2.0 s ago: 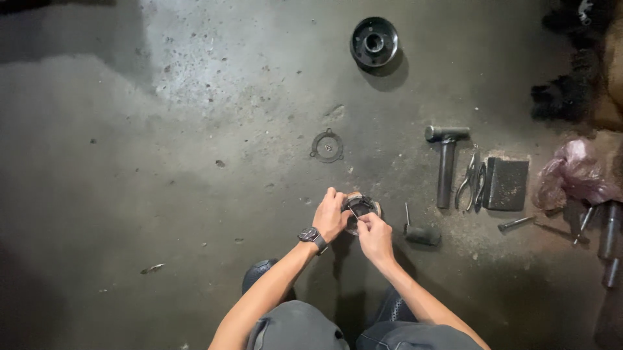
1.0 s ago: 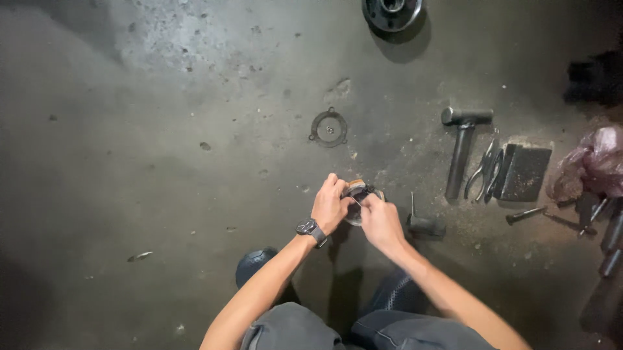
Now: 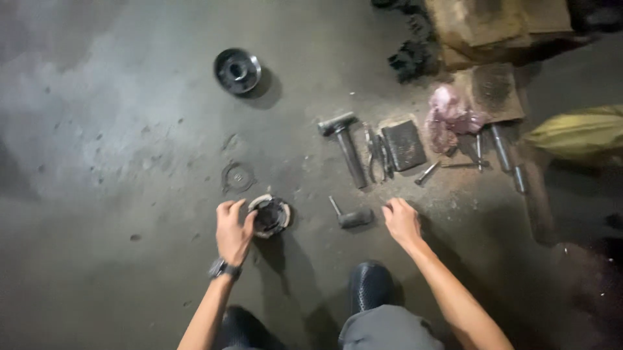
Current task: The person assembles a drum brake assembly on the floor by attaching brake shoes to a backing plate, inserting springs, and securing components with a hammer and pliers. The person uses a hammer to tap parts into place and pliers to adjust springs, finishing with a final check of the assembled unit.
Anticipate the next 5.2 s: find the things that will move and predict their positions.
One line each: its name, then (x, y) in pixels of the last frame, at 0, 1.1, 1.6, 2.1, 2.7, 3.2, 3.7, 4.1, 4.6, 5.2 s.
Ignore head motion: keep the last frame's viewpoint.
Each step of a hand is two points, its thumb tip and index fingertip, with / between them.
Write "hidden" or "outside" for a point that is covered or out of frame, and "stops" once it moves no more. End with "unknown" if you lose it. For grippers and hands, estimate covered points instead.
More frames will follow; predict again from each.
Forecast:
round brake shoe assembly: (269, 216) (258, 208) (258, 208) (258, 208) (269, 216) (268, 214) (267, 215) (265, 218) stops
dark-handled pliers: (386, 156) (382, 145) (388, 165) (365, 172) (297, 209) (305, 199) (293, 180) (306, 211) (269, 221) (261, 227)
left hand: (255, 213)/(245, 201) (248, 242)/(244, 234) (255, 238)/(252, 231) (260, 240)/(256, 233) (279, 229)/(246, 204) (277, 234)/(250, 202) stops
right hand: (384, 204)/(386, 200) (379, 161)/(383, 162) (385, 176)/(395, 177) (359, 177)/(357, 174) (315, 192)/(315, 188) (303, 224)/(307, 197) (296, 189)/(296, 179) (310, 217)/(306, 206) (274, 214)/(269, 209) (266, 219)/(263, 213)

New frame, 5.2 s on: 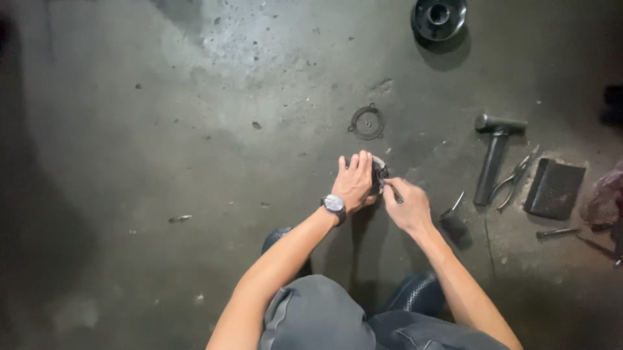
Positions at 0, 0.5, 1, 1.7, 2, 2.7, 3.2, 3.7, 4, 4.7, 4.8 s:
flat metal ring plate with three tabs: (367, 122) (367, 122) (367, 122) (367, 122) (367, 122) (361, 131) (315, 131) (372, 171) (371, 178) (366, 171) (367, 171)
dark-handled pliers: (390, 189) (399, 176) (412, 174) (428, 172) (434, 176) (436, 190) stops
left hand: (370, 199)/(365, 155) (368, 200)/(362, 152) (360, 185)/(370, 154) (369, 192)/(362, 151) (353, 144)/(344, 131) (349, 121)/(343, 115) (309, 133)/(309, 127) (351, 173)/(352, 167) (352, 174)/(355, 169) (353, 168)/(342, 162) (353, 169)/(342, 163)
right hand: (394, 183)/(391, 175) (401, 178)/(399, 168) (388, 184)/(385, 181) (424, 165)/(422, 167) (418, 180)/(442, 166) (408, 207)/(415, 190) (404, 201)/(407, 188) (382, 188)/(375, 187) (384, 189)/(378, 193) (376, 178)/(373, 182) (377, 178)/(374, 184)

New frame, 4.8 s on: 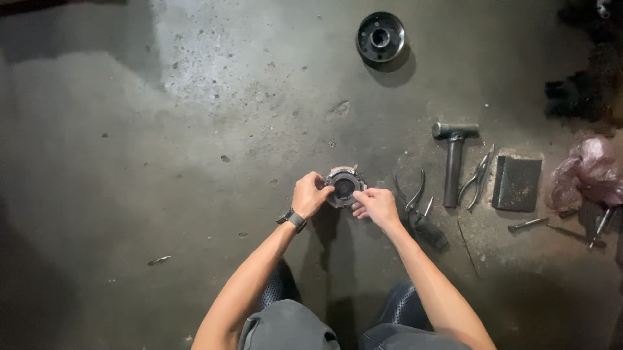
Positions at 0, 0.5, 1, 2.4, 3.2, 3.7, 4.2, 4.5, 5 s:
round brake shoe assembly: (344, 187) (344, 187) (344, 187) (344, 187) (358, 183) (358, 184) (348, 182) (350, 183) (353, 190)
dark-handled pliers: (410, 197) (410, 197) (410, 197) (443, 183) (385, 187) (379, 189) (404, 194) (374, 217) (371, 222)
left hand: (332, 187)/(322, 183) (331, 181)/(322, 177) (339, 148)/(342, 144) (365, 171)/(368, 163) (374, 177)/(371, 172) (371, 180)/(366, 175) (295, 183)/(297, 179) (341, 195)/(352, 162) (350, 217)/(361, 167)
right hand: (356, 192)/(355, 199) (370, 194)/(376, 206) (446, 207)/(449, 207) (417, 193)/(412, 189) (381, 196)/(384, 211) (381, 195)/(383, 215) (392, 202)/(392, 204) (377, 224)/(377, 223) (371, 231)/(375, 234)

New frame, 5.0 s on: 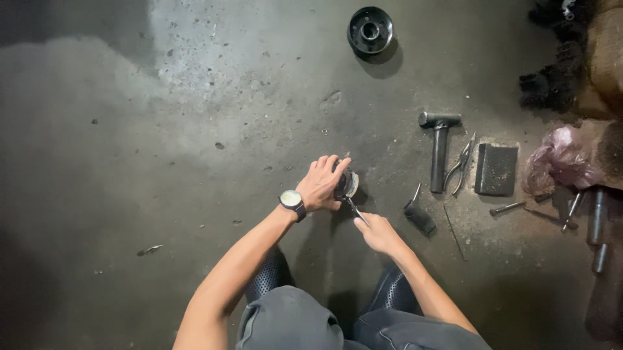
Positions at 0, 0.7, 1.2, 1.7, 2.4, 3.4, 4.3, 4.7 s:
left hand: (335, 206)/(346, 157) (333, 203)/(342, 155) (283, 171)/(278, 168) (286, 170)/(283, 165) (286, 172)/(283, 168) (316, 184)/(322, 186) (339, 194)/(337, 190) (341, 203)/(340, 191)

